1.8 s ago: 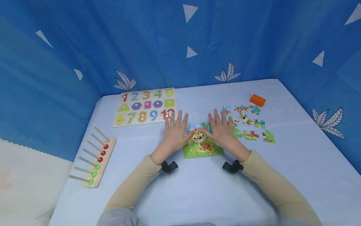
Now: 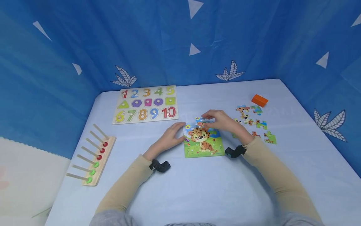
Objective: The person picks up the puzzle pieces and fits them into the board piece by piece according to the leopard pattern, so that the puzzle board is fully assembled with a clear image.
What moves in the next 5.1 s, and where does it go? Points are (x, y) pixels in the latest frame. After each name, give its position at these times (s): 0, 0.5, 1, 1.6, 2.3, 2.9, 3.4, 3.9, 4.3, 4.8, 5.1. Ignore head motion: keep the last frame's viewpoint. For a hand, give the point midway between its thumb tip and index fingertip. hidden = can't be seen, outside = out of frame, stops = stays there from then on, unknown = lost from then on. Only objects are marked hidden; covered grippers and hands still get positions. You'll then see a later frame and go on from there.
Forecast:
blue sky corner puzzle piece with yellow flower: (200, 122) (190, 129) stops
leopard forehead puzzle piece: (243, 109) (243, 109) (243, 109) (243, 109) (242, 110) (243, 109) (207, 117) (200, 129) stops
right hand: (203, 121) (192, 130) (191, 131) (214, 112) (246, 108) (247, 107) (212, 117) (203, 128) (199, 129) (201, 122) (236, 106)

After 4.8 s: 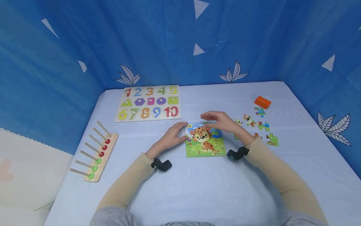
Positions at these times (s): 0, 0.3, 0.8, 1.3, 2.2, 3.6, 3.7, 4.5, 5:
blue corner puzzle piece with green leaves: (260, 112) (260, 111) (260, 111) (260, 112) (244, 112) (214, 129) stops
green puzzle piece with leopard cheek: (239, 122) (239, 122) (239, 122) (239, 122) (239, 122) (239, 122) (239, 122) (237, 123) (198, 134)
right hand: (203, 122) (239, 107) (263, 110) (262, 111) (246, 114) (210, 131) (212, 127) (239, 123) (206, 135)

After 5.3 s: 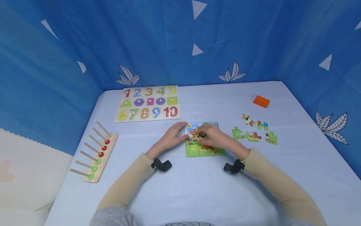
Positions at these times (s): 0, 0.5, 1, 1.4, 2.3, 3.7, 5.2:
leopard face puzzle piece: (248, 119) (248, 119) (248, 119) (248, 119) (236, 117) (203, 137) (203, 137)
blue and green edge puzzle piece: (262, 125) (262, 125) (262, 125) (262, 125) (262, 125) (262, 125) (243, 122)
right hand: (196, 140) (195, 140) (228, 115) (249, 119) (238, 118) (207, 132) (249, 125)

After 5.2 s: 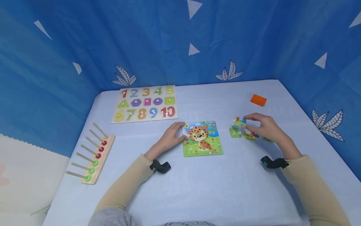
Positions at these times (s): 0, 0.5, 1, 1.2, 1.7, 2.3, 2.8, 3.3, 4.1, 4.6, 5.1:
blue and green edge puzzle piece: (240, 121) (212, 135) stops
green grass corner puzzle piece: (236, 133) (236, 133) (236, 133) (236, 133) (236, 133) (235, 133) (197, 143) (190, 148) stops
right hand: (246, 124) (216, 135) (212, 136) (207, 138) (223, 128) (234, 132) (200, 141) (189, 147) (187, 147) (207, 137) (251, 134)

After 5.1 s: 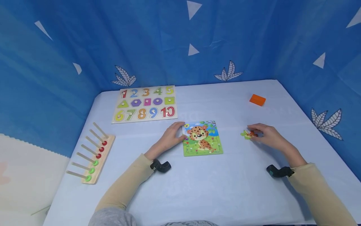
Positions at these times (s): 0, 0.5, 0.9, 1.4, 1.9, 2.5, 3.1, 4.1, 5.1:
leopard body puzzle piece: (249, 134) (249, 134) (248, 134) (206, 146) (203, 148) stops
green corner puzzle piece with leopard tail: (268, 135) (268, 135) (268, 135) (268, 135) (268, 135) (268, 135) (268, 135) (224, 137) (216, 147)
right hand: (251, 133) (251, 135) (252, 136) (207, 146) (199, 148) (223, 134) (268, 135) (225, 137) (212, 148)

